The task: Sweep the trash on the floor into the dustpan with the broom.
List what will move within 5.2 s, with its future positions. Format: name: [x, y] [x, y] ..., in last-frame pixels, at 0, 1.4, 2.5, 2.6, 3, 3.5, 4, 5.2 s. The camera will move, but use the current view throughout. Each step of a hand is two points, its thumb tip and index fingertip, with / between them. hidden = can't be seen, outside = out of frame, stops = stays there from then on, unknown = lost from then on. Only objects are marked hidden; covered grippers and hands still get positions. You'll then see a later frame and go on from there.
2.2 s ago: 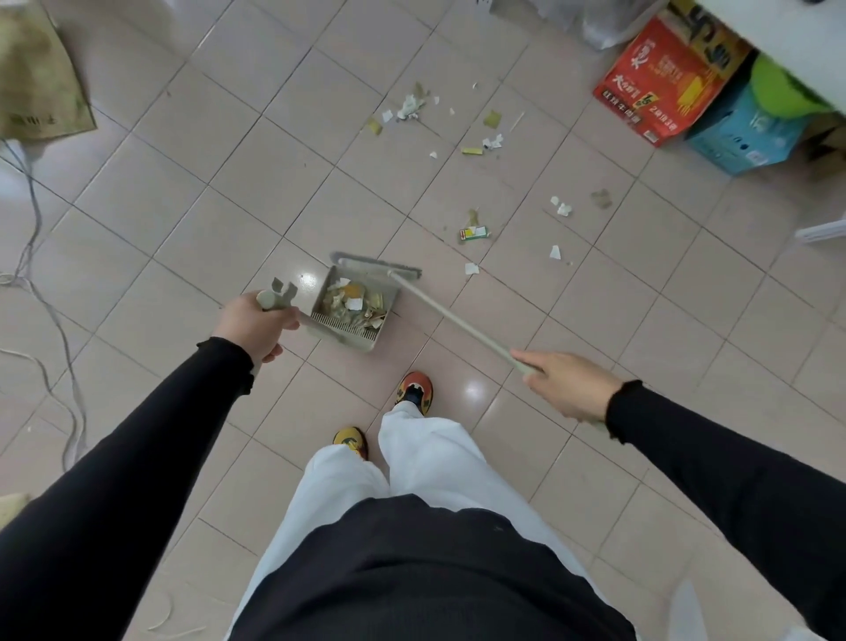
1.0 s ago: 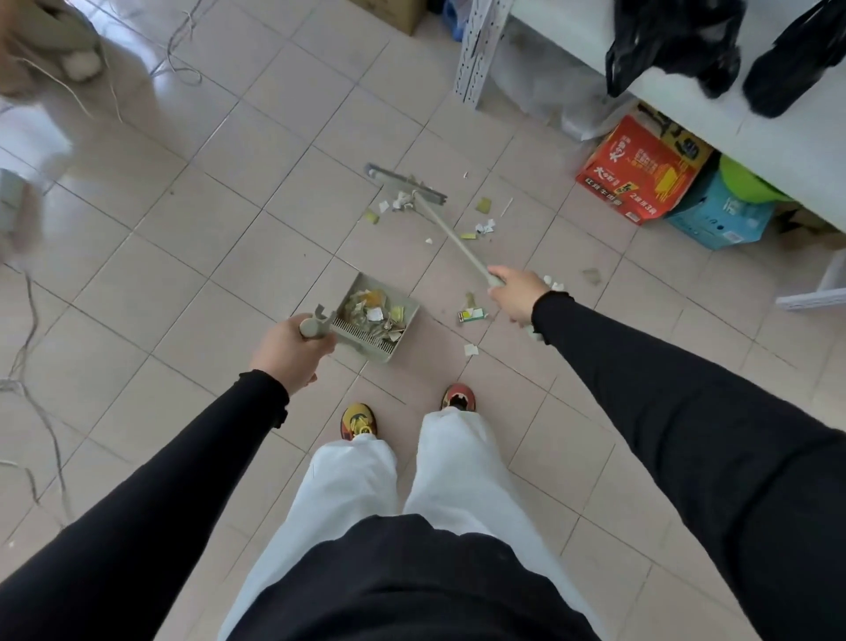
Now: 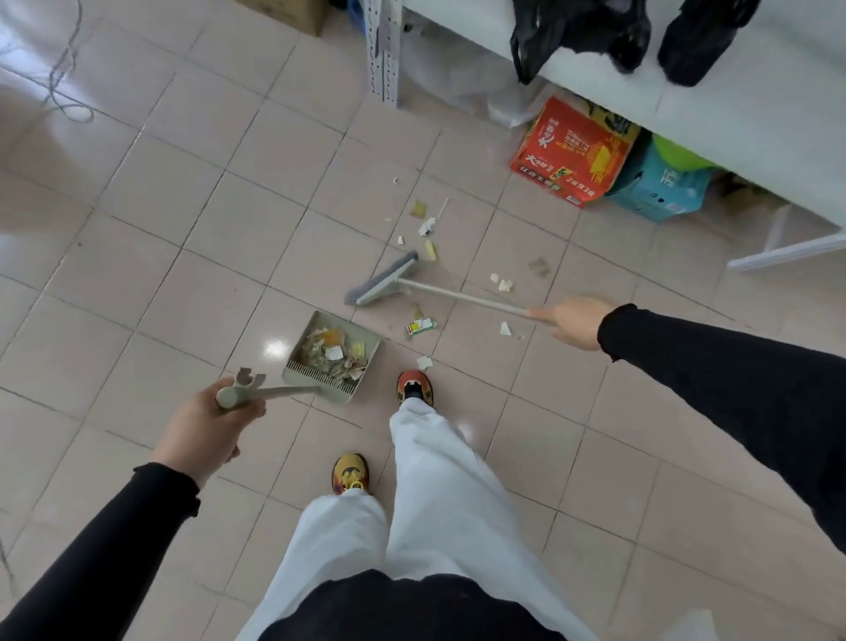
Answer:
grey-green broom: [436, 291] [474, 415] [401, 516] [403, 522] [406, 488] [448, 415] [523, 231] [561, 235]
long-handled dustpan: [325, 361] [362, 443] [362, 476] [361, 475] [353, 474] [366, 432] [442, 309] [457, 293]
paper and wrapper scraps: [428, 264] [466, 264] stops
left hand: [259, 403]/[261, 405] [319, 419]/[318, 414] [316, 449]/[314, 439] [311, 451]/[310, 442] [304, 451]/[306, 450] [314, 416]/[317, 408] [383, 309]/[385, 309] [401, 292]/[403, 284]
right hand: [558, 322]/[527, 311] [523, 531]/[511, 493] [461, 612]/[435, 588] [470, 636]/[450, 592] [453, 587]/[432, 558] [497, 525]/[493, 487] [555, 310]/[544, 287] [629, 326]/[609, 305]

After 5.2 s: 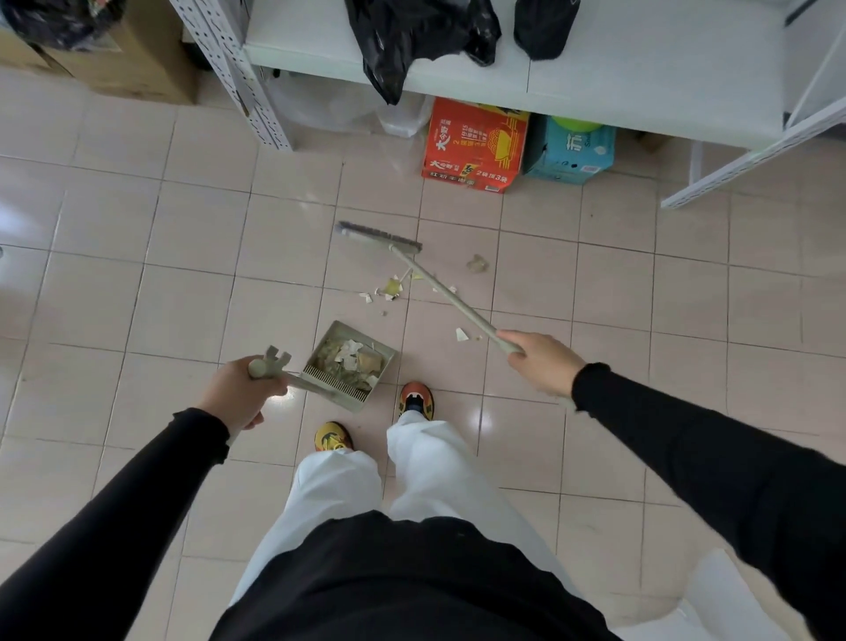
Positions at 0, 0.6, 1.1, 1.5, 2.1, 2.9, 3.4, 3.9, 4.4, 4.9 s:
grey-green broom: [430, 278] [419, 364] [393, 413] [383, 387] [409, 437] [611, 408] [632, 466] [613, 477] [530, 318] [581, 335]
long-handled dustpan: [342, 367] [351, 374] [341, 392] [329, 413] [340, 430] [513, 447] [535, 454] [530, 459] [529, 440] [520, 428]
paper and wrapper scraps: [412, 288] [412, 288] [412, 288] [412, 288] [412, 288] [412, 288] [412, 288] [412, 288] [412, 288] [497, 318]
left hand: [281, 388]/[284, 378] [290, 374]/[294, 373] [281, 397]/[283, 395] [264, 437]/[269, 428] [275, 461]/[278, 446] [464, 463]/[462, 448] [486, 469]/[482, 454] [484, 484]/[479, 467] [478, 462]/[482, 454] [477, 450]/[473, 441]
right hand: [514, 350]/[496, 330] [509, 432]/[486, 407] [486, 481]/[458, 457] [431, 457]/[420, 442] [498, 537]/[482, 497] [653, 489]/[636, 461] [729, 561]/[692, 524] [714, 571]/[680, 535] [599, 362]/[579, 351] [712, 387]/[670, 364]

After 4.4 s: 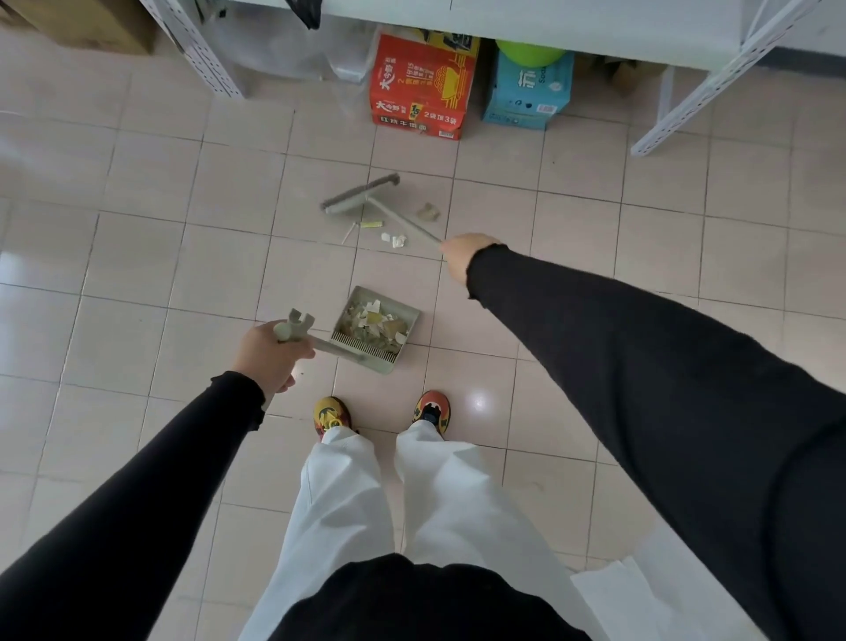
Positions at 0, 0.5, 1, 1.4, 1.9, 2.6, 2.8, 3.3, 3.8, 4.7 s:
grey-green broom: [391, 214] [453, 237] [456, 257] [447, 337] [424, 366] [293, 294] [255, 303] [224, 481] [255, 499] [419, 471]
long-handled dustpan: [369, 330] [363, 320] [369, 317] [362, 328] [355, 346] [240, 426] [202, 456] [164, 497] [176, 517] [306, 513]
paper and wrapper scraps: [393, 233] [409, 245] [412, 241] [371, 321] [359, 343] [242, 418] [200, 450] [168, 488] [177, 510] [318, 502]
left hand: [306, 347]/[309, 338] [308, 337]/[310, 330] [308, 320]/[314, 313] [305, 333]/[311, 324] [304, 359]/[307, 349] [175, 476]/[180, 462] [130, 502]/[140, 490] [95, 521]/[104, 511] [106, 536]/[111, 531] [245, 520]/[257, 500]
right hand: [464, 261]/[453, 255] [583, 285]/[549, 268] [499, 319]/[490, 310] [542, 410]/[516, 389] [523, 437]/[493, 424] [351, 345]/[347, 327] [307, 358]/[309, 351] [343, 531]/[317, 511] [332, 549]/[324, 533] [432, 560]/[424, 535]

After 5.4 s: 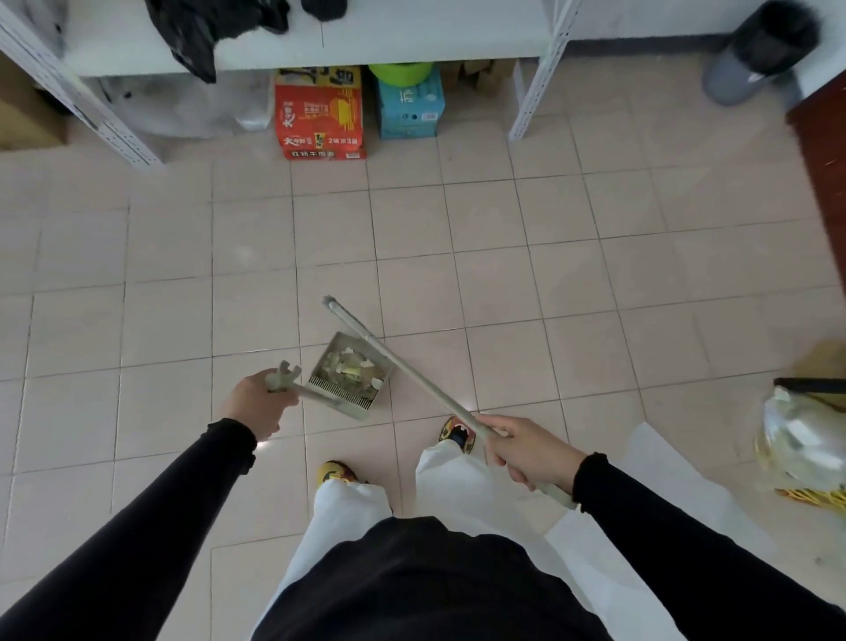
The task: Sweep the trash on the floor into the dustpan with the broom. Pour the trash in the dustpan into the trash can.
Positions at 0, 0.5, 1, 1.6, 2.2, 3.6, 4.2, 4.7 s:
grey-green broom: [403, 367] [510, 243] [542, 118] [541, 65] [543, 99] [687, 137] outside outside
long-handled dustpan: [344, 377] [422, 274] [457, 161] [485, 124] [486, 133] [617, 111] [821, 61] outside
paper and wrapper scraps: [353, 370] [417, 277] [449, 185] [473, 151] [472, 160] [576, 146] [745, 103] outside
left hand: [291, 398]/[294, 384] [370, 288]/[369, 280] [415, 163]/[417, 159] [451, 131]/[448, 133] [455, 143]/[453, 143] [611, 100]/[595, 107] [803, 52]/[796, 50] outside
right hand: [493, 440]/[473, 413] [569, 307]/[553, 290] [579, 165]/[566, 161] [564, 108]/[558, 116] [621, 114]/[594, 118] [746, 188]/[723, 184] outside outside

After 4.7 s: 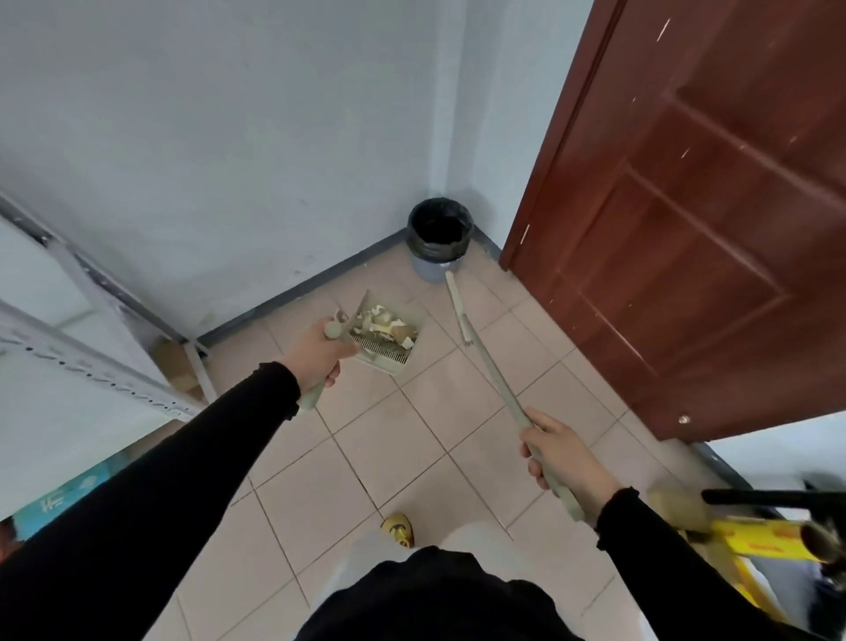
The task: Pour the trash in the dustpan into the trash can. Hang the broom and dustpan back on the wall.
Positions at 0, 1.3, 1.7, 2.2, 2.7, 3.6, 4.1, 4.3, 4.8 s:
grey-green broom: [484, 357] [551, 176] [547, 171] [544, 169] [528, 168] [540, 179] [545, 146] [535, 99] [401, 11]
long-handled dustpan: [378, 336] [485, 139] [483, 140] [472, 135] [460, 136] [459, 134] [447, 125] [431, 138] [391, 173]
paper and wrapper scraps: [386, 326] [494, 137] [440, 245] stops
left hand: [353, 349]/[352, 341] [481, 212]/[483, 211] [483, 221]/[483, 218] [467, 216]/[469, 213] [442, 182]/[454, 183] [432, 178]/[446, 179] [414, 134]/[425, 139] [397, 109]/[395, 108] [325, 66]/[320, 51]
right hand: [524, 434]/[515, 406] [568, 214]/[557, 211] [568, 212]/[562, 198] [566, 208]/[558, 207] [568, 215]/[552, 216] [596, 227]/[575, 218] [597, 172]/[575, 171] [565, 73]/[544, 100] outside

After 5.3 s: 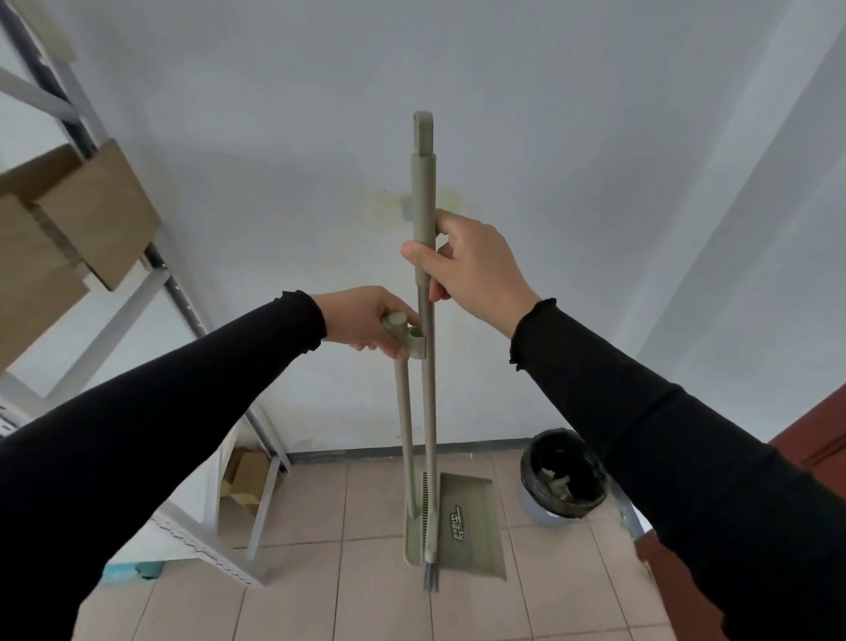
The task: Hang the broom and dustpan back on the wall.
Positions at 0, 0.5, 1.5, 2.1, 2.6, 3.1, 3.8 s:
grey-green broom: [427, 357] [430, 320] [425, 257] [416, 257] stops
long-handled dustpan: [436, 502] [422, 467] [453, 412] [422, 384] [427, 374] [423, 366] [422, 376]
left hand: [405, 355]/[425, 335] [408, 328]/[437, 319] [438, 283]/[409, 252] [427, 282]/[424, 274] [428, 281]/[422, 276] [427, 284]/[424, 273] [422, 283]/[415, 272]
right hand: [407, 242]/[415, 244] [425, 213]/[431, 221] [412, 293]/[418, 295] [404, 318]/[409, 302] [405, 317]/[410, 305] [405, 319]/[413, 306] [419, 326]/[425, 311]

